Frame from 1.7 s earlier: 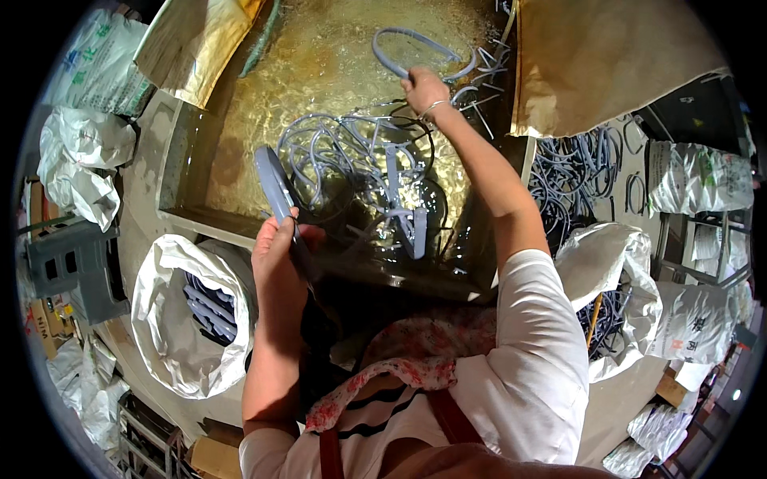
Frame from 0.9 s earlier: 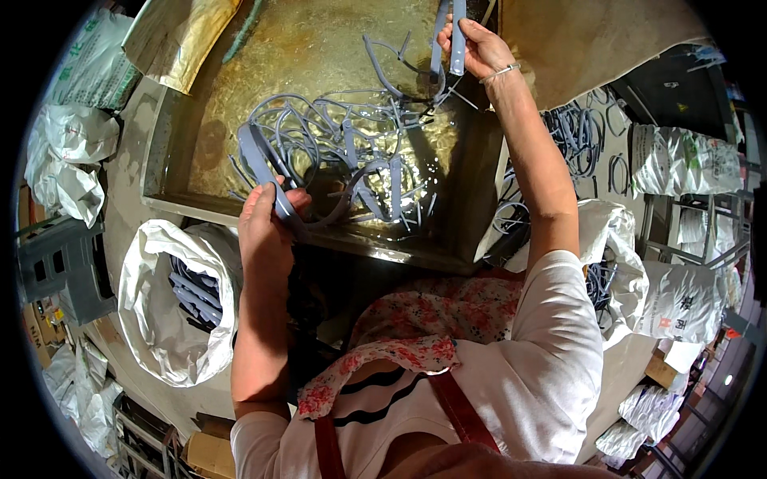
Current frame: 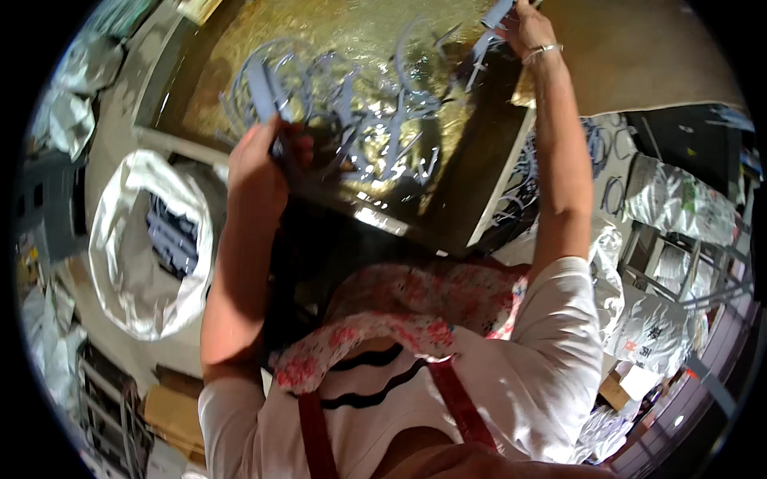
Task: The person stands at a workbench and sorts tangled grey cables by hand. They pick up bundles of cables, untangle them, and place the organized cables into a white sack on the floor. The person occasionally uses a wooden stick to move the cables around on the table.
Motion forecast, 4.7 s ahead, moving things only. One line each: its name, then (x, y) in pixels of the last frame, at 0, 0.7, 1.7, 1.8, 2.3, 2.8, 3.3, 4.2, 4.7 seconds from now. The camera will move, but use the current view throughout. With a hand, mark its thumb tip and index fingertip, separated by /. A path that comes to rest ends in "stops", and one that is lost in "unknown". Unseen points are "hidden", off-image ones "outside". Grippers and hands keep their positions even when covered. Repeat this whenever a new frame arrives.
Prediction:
bundle of curved grey bands: (266, 102) (189, 114) (206, 128) (199, 128) (240, 99) (273, 97) (311, 75) (205, 90) (256, 86)
curved grey band: (494, 22) (400, 86) hidden hidden hidden hidden hidden hidden hidden
curved grey band: hidden (309, 191) (309, 191) (298, 174) (351, 126) (318, 163) (356, 157) hidden hidden
curved grey band: hidden hidden hidden hidden hidden hidden hidden (342, 104) (363, 70)
left hand: (273, 115)/(286, 121) (189, 80)/(210, 99) (198, 71)/(209, 83) (185, 70)/(197, 78) (290, 97)/(283, 110) (298, 87)/(301, 94) (340, 100)/(341, 73) (236, 86)/(237, 81) (273, 83)/(281, 86)
right hand: (519, 1)/outside (441, 105)/(452, 105) (349, 154)/(339, 146) (339, 169)/(327, 159) (414, 143)/(414, 132) (385, 171)/(387, 133) (421, 115)/(437, 105) (387, 115)/(388, 104) (384, 25)/(396, 4)

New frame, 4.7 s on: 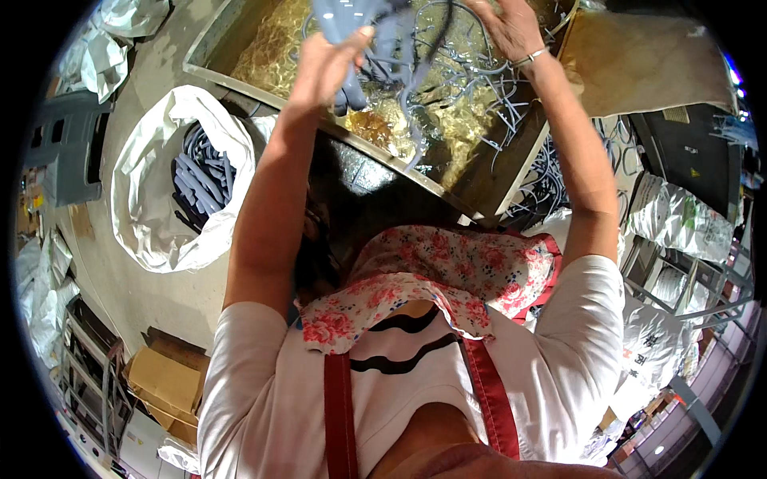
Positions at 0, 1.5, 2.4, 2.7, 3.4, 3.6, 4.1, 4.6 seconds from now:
bundle of curved grey bands: (348, 36) (321, 35) (353, 18) (364, 41) (346, 51) (363, 47) (400, 69) (399, 72)
thin grey cable: hidden hidden (571, 147) (596, 169) hidden hidden hidden hidden
curved grey band: hidden hidden hidden hidden (427, 165) (505, 85) (460, 85) hidden
left hand: (366, 36)/(367, 42) (334, 15)/(337, 18) (365, 16)/(370, 21) (352, 12)/(366, 21) (342, 9)/(348, 13) (340, 0)/(350, 6) (364, 12)/(377, 19) (337, 20)/(355, 19)
right hand: (458, 15)/(466, 2) (479, 102)/(480, 105) (596, 136)/(571, 134) (606, 175)/(629, 165) (470, 172)/(471, 168) (492, 124)/(486, 105) (486, 103)/(488, 94) (539, 155)/(544, 153)

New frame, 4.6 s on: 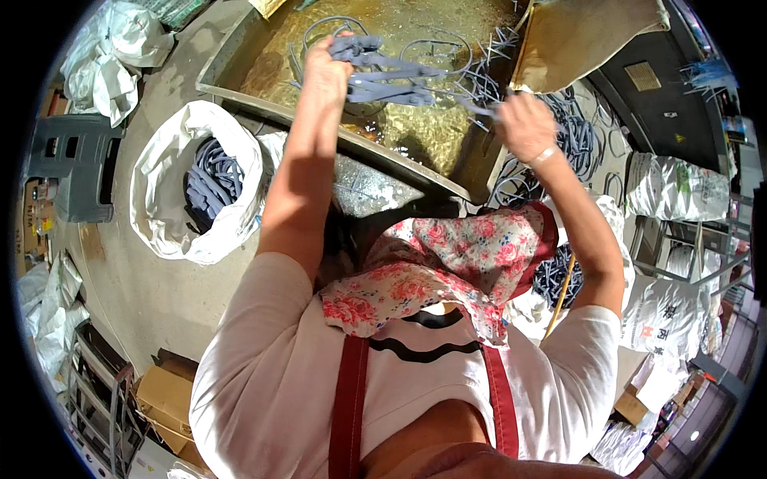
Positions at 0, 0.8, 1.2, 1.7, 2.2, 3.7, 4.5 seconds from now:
bundle of curved grey bands: (381, 74) (399, 74) (423, 77) (409, 77) (388, 96) (409, 111) (380, 89)
curved grey band: hidden hidden hidden (494, 43) (459, 33) (481, 30) hidden
left hand: (327, 36)/(341, 34) (355, 27)/(365, 34) (387, 64)/(405, 75) (385, 46)/(400, 55) (362, 46)/(377, 49) (416, 114)/(421, 109) (348, 32)/(359, 29)
right hand: (505, 117)/(509, 114) (506, 75)/(502, 70) (425, 57)/(416, 62) (508, 49)/(507, 60) (440, 39)/(445, 42) (510, 56)/(512, 65) (611, 207)/(605, 206)

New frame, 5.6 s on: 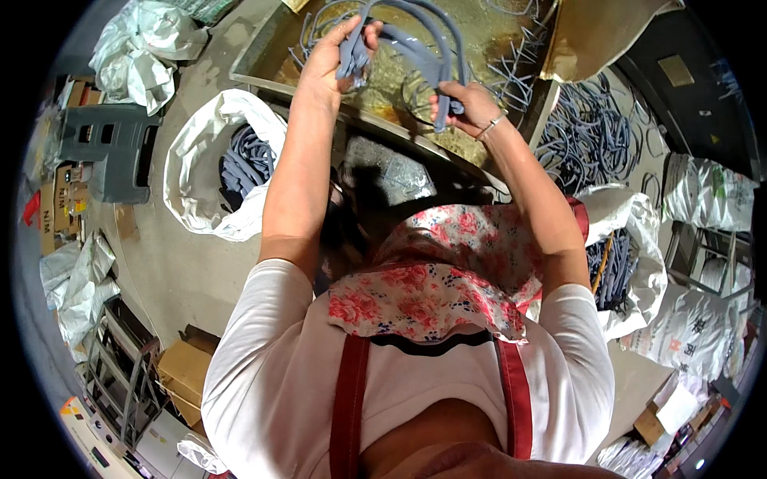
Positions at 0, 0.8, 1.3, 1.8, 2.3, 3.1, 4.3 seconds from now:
bundle of curved grey bands: (405, 42) outside outside (419, 17) (415, 45) (386, 77) (452, 52)
left hand: (351, 20)/(373, 24) (351, 29)/(389, 31) (353, 28)/(392, 28) (401, 68)/(408, 71) (402, 75)/(410, 78) (373, 47)/(385, 52) (410, 103)/(409, 88)
right hand: (444, 84)/(438, 91) (464, 60)/(490, 39) (463, 62)/(494, 34) (485, 23)/(472, 36) (501, 33)/(502, 37) (514, 65)/(506, 63) outside/(463, 11)

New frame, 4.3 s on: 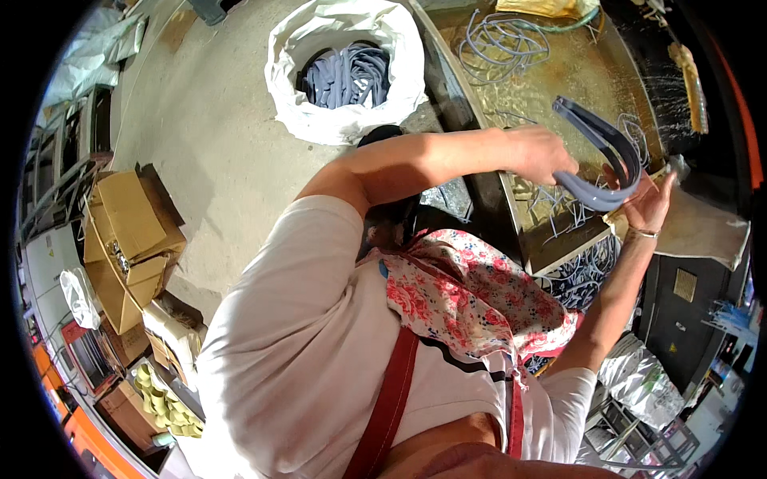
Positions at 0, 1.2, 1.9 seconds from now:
bundle of curved grey bands: (611, 180) (348, 90) hidden
left hand: (557, 177)/(564, 168) (340, 105)/(353, 102) (427, 61)/(427, 50)
right hand: (665, 172)/(627, 156) (407, 111)/(413, 112) (547, 146)/(549, 132)

